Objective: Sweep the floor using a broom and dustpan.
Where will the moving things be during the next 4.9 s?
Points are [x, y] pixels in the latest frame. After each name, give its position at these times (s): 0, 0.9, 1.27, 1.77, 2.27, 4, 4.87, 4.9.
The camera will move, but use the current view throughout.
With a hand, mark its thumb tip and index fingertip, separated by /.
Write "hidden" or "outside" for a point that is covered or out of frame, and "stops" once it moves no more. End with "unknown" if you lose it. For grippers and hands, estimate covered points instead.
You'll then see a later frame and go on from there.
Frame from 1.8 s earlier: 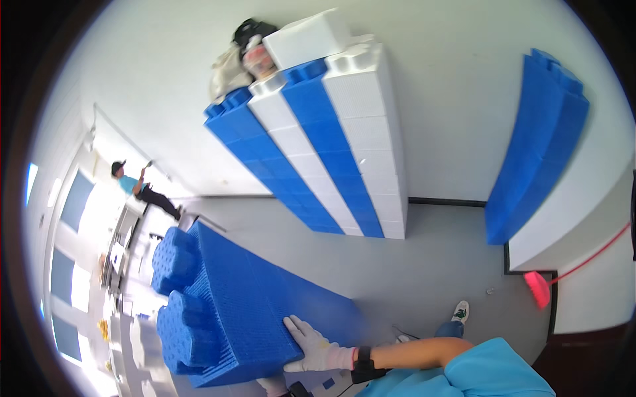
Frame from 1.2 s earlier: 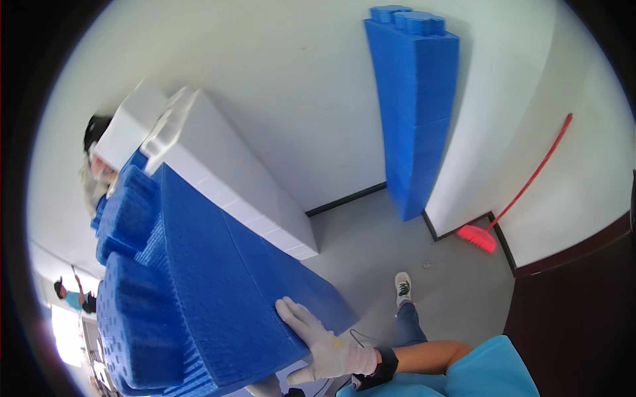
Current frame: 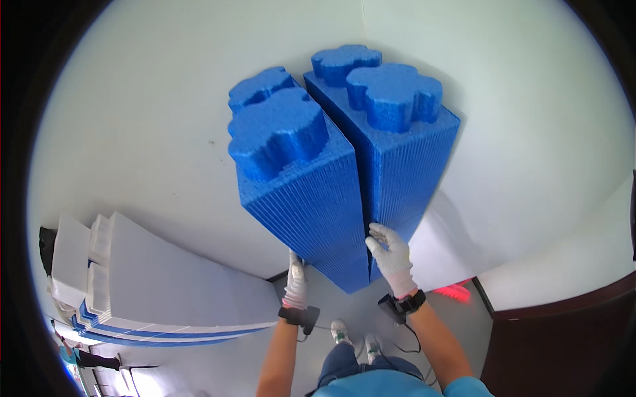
tall blue foam block stack: [303, 194] [318, 204] [321, 206] [339, 186] [337, 207] stops
tall white foam block stack: hidden hidden hidden hidden outside outside [214, 359] [217, 349]
left hand: [295, 261]/[297, 241] [333, 258]/[312, 243] [332, 258]/[306, 239] [339, 262]/[304, 243] [306, 348]/[274, 334] outside [227, 386]/[229, 373] [228, 379]/[230, 366]
right hand: [369, 240]/[373, 226] [391, 160]/[410, 90] [390, 166]/[408, 95] [402, 160]/[417, 96] [379, 287]/[415, 243] outside outside/[269, 392] outside/[272, 382]

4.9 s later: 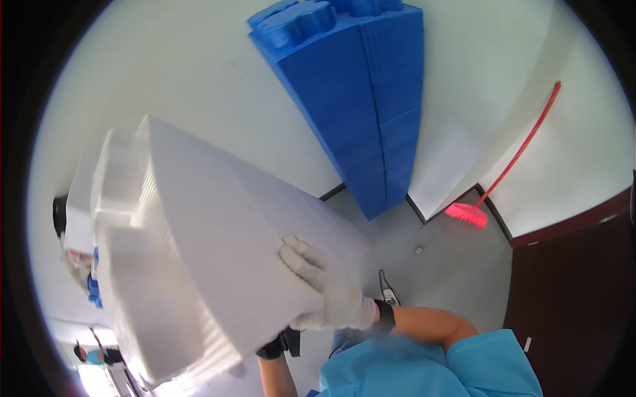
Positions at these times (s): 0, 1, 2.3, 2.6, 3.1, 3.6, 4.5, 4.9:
tall white foam block stack: [227, 238] [347, 140] [326, 126] [321, 126] [335, 131] stops
left hand: [242, 300]/[246, 287] [319, 220]/[302, 188] [318, 235]/[296, 228] [282, 282]/[265, 286] [198, 279]/[186, 280] [206, 340]/[201, 343] outside outside
right hand: [292, 316]/[284, 250] [283, 128]/[314, 45] [297, 90]/[299, 32] [289, 92]/[296, 37] [202, 240]/[174, 201] [170, 295]/[147, 275] outside outside

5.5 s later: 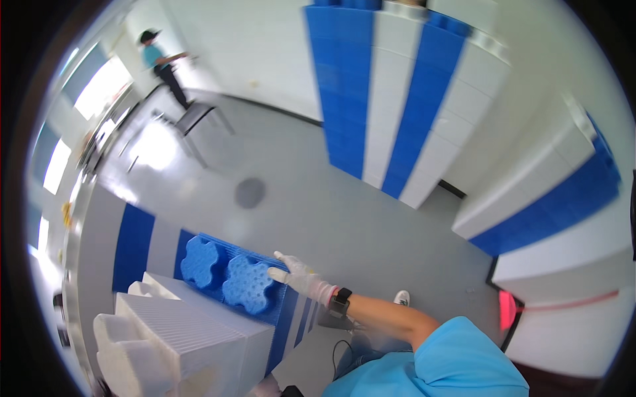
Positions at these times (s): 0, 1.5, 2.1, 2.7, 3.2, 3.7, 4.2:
striped foam block stack with chipped white top: [224, 323] [376, 169] [373, 162] [363, 160] [407, 182] [388, 183] [379, 208]
left hand: [267, 363]/[259, 355] [320, 191]/[331, 182] [317, 161]/[333, 160] [318, 178]/[333, 173] [321, 176]/[339, 167] [323, 200]/[340, 178] [326, 204]/[341, 185]
right hand: [270, 271]/[279, 253] [398, 298]/[424, 288] [369, 285]/[402, 286] [387, 285]/[417, 285] [398, 300]/[425, 297] [417, 329]/[431, 309] [422, 331]/[429, 311]

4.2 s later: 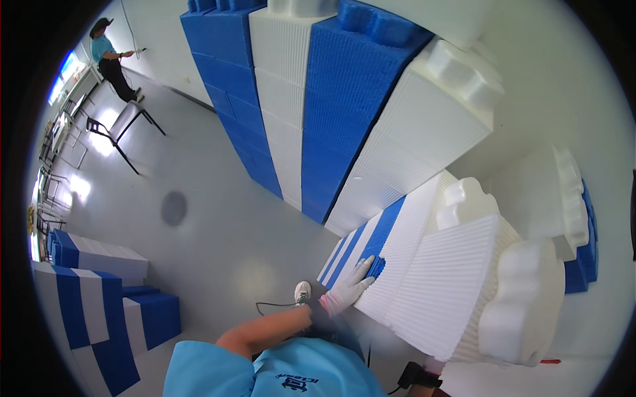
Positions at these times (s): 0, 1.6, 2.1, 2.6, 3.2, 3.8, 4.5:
tall white foam block stack: [537, 194] [537, 194] [537, 194] [508, 231] [510, 237] [524, 233] [524, 233]
striped foam block stack with chipped white top: [417, 273] [373, 241] [436, 288] [435, 285] [451, 271] [446, 227] [439, 201]
left hand: [373, 279]/[372, 257] [286, 268]/[286, 264] [370, 367]/[373, 354] [413, 349]/[436, 311] [424, 331]/[451, 294] [441, 277]/[468, 247] [449, 244]/[471, 215]
right hand: [460, 334]/[453, 322] [435, 330]/[430, 321] [480, 258]/[480, 243] [479, 246]/[477, 234] [483, 251]/[481, 244] [494, 265]/[497, 253] [461, 269]/[461, 265]

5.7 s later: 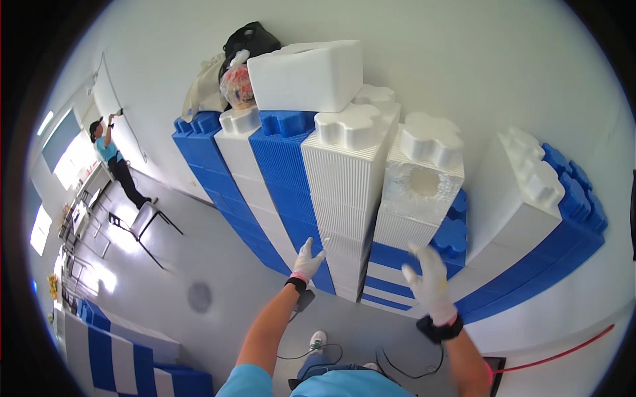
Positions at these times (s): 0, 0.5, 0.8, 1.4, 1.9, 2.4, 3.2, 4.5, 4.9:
white foam block column: [343, 203] [345, 192] [349, 189] [349, 194] stops
blue foam block column: [290, 194] [290, 194] [290, 194] [290, 194] [290, 194] [290, 180] [284, 184] [299, 214] [299, 214]
left hand: [324, 253]/[309, 239] [340, 243]/[332, 233] [345, 252]/[338, 245] [333, 255]/[336, 250] [286, 238]/[284, 230] [298, 238]/[288, 229] [297, 241]/[297, 232] [277, 277]/[263, 267] [226, 380]/[213, 380]
right hand: [406, 270]/[413, 248] [373, 170]/[381, 143] [376, 174]/[384, 153] [371, 179]/[384, 149] [336, 180]/[336, 144] [309, 158]/[311, 134] [314, 157]/[318, 147] outside outside

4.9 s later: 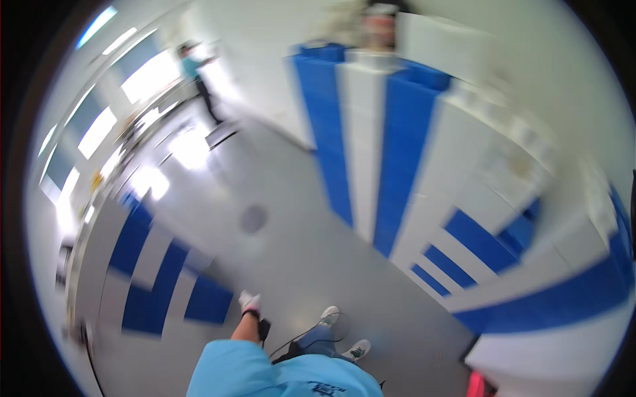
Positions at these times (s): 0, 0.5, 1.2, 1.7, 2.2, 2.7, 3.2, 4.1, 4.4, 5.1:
wide white and blue foam block wall: [134, 278] [134, 278] [134, 278] [132, 272] [142, 284] [133, 254] [165, 220] [354, 266] [382, 280] [369, 261]
left hand: [260, 295]/[246, 292] [215, 355]/[210, 363] [113, 337]/[119, 338] [107, 329]/[106, 327] [127, 345]/[125, 344] [114, 274]/[112, 269] [130, 202]/[132, 192] [239, 183]/[251, 173] [251, 198]/[258, 186] [238, 202]/[251, 202]
right hand: outside [420, 321]/[421, 322] [238, 253]/[243, 244] [144, 183]/[152, 187] [158, 210]/[157, 210] [154, 198]/[154, 203] [210, 255]/[221, 239] [532, 390]/[530, 365] [556, 392]/[559, 363] [427, 377]/[439, 369]

